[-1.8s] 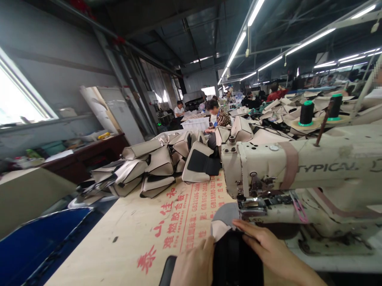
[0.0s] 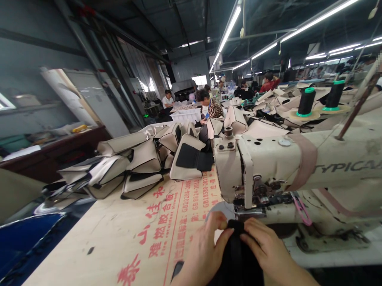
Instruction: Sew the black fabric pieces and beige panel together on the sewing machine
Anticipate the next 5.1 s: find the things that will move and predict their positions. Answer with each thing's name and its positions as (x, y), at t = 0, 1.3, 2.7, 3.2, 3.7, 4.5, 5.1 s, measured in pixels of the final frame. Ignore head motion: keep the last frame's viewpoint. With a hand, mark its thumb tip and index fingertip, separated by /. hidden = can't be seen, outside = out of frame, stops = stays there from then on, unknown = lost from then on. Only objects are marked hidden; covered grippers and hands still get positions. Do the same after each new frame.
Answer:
beige and black fabric bag with buckle strap: (235, 256) (237, 254) (205, 227) (184, 229) (184, 238) (188, 225) (186, 227)
left hand: (227, 230)/(228, 228) (231, 227)/(234, 233) unknown
right hand: (242, 236)/(238, 238) (239, 229)/(237, 235) (241, 217)/(234, 223) (239, 219)/(231, 221) (238, 223)/(232, 221) (239, 218)/(233, 218) (238, 218)/(232, 218)

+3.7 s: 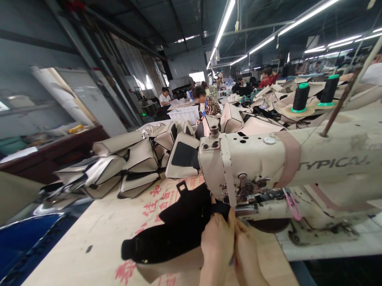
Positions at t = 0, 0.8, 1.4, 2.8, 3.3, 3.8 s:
beige and black fabric bag with buckle strap: (176, 237) (180, 224) (179, 225) (180, 225) (179, 227) (184, 215)
left hand: (229, 212)/(221, 218) (222, 207)/(224, 211) (220, 206)/(223, 210) (219, 206)/(220, 208) (220, 207)/(220, 210) (219, 202)/(220, 205)

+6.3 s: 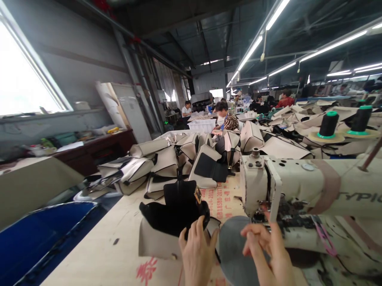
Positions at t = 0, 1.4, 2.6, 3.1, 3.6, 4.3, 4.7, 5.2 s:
beige and black fabric bag with buckle strap: (173, 222) hidden outside outside (252, 284) (260, 278) (257, 279) (254, 273)

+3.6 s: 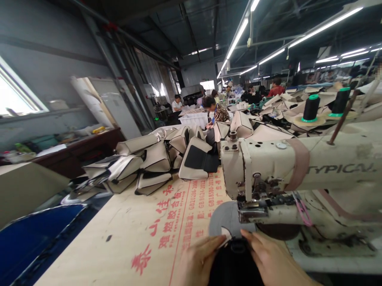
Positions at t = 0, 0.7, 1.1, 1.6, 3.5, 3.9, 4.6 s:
beige and black fabric bag with buckle strap: (234, 262) (240, 256) (238, 257) (236, 253) (204, 242) (205, 237) (203, 240)
left hand: (222, 257)/(230, 245) (230, 232)/(234, 228) (226, 242)/(242, 236) (229, 231)/(238, 231) (244, 215)/(229, 214) (236, 206)/(233, 213) (228, 206)/(231, 219)
right hand: (254, 250)/(240, 234) (245, 238)/(244, 244) (245, 241)/(245, 244) (246, 236)/(239, 238) (243, 217)/(231, 218) (242, 213)/(236, 212) (241, 212)/(237, 213)

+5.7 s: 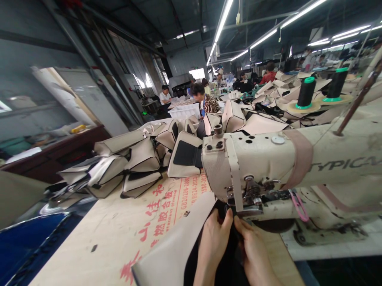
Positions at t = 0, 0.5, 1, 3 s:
left hand: (229, 211)/(227, 222) (228, 210)/(223, 225) (227, 209)/(222, 225) (226, 208)/(219, 225)
right hand: (235, 217)/(230, 217) (236, 215)/(232, 217) (237, 214)/(232, 217) (285, 237)/(279, 236)

